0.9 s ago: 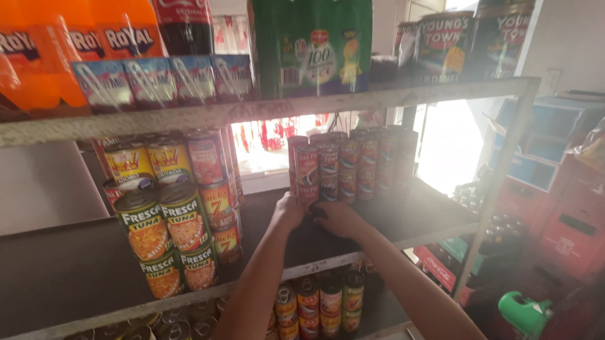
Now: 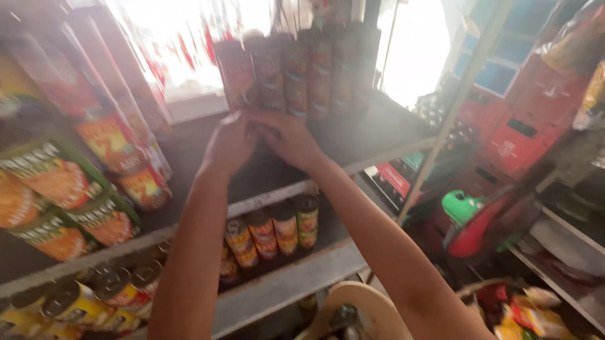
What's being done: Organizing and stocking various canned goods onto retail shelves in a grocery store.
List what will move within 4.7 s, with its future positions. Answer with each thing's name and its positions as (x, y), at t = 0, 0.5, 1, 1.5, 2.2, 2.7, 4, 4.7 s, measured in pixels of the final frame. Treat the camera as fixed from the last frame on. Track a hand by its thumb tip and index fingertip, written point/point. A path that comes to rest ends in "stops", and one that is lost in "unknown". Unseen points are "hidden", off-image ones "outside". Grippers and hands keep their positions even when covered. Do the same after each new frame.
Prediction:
small green-labeled can: (307, 216) (307, 216) (313, 216) (329, 214) (410, 113) (413, 123) stops
small green-labeled can: (308, 238) (308, 238) (308, 238) (308, 238) (308, 238) (308, 238) (377, 189) (386, 92)
left hand: (255, 130)/(254, 118) (322, 229)/(312, 214) (319, 233)/(309, 220) (334, 235)/(321, 224) (406, 130)/(395, 112) (400, 188)/(395, 171) (399, 217)/(386, 195) (402, 116)/(401, 89)
right hand: (261, 134)/(248, 111) (338, 223)/(328, 208) (332, 226)/(329, 204) (342, 228)/(339, 206) (426, 131)/(419, 124) (409, 181)/(408, 168) (409, 206)/(409, 177) (414, 107)/(414, 89)

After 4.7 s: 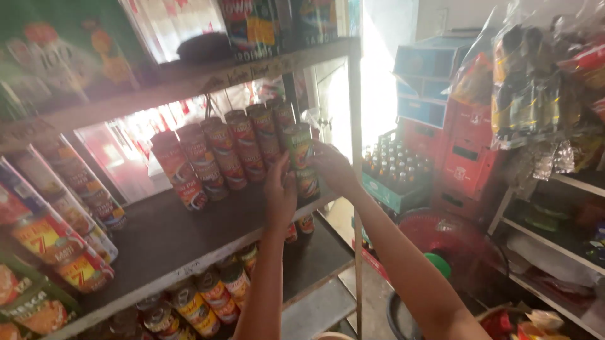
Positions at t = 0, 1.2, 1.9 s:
small green-labeled can: (307, 181) (303, 166) (304, 163)
small green-labeled can: (301, 148) (296, 136) (299, 132)
left hand: (291, 174)/(286, 153) (310, 169)/(295, 155) (300, 175)/(295, 168)
right hand: (312, 161)/(310, 147) (309, 169)/(317, 159) (315, 162)/(319, 156)

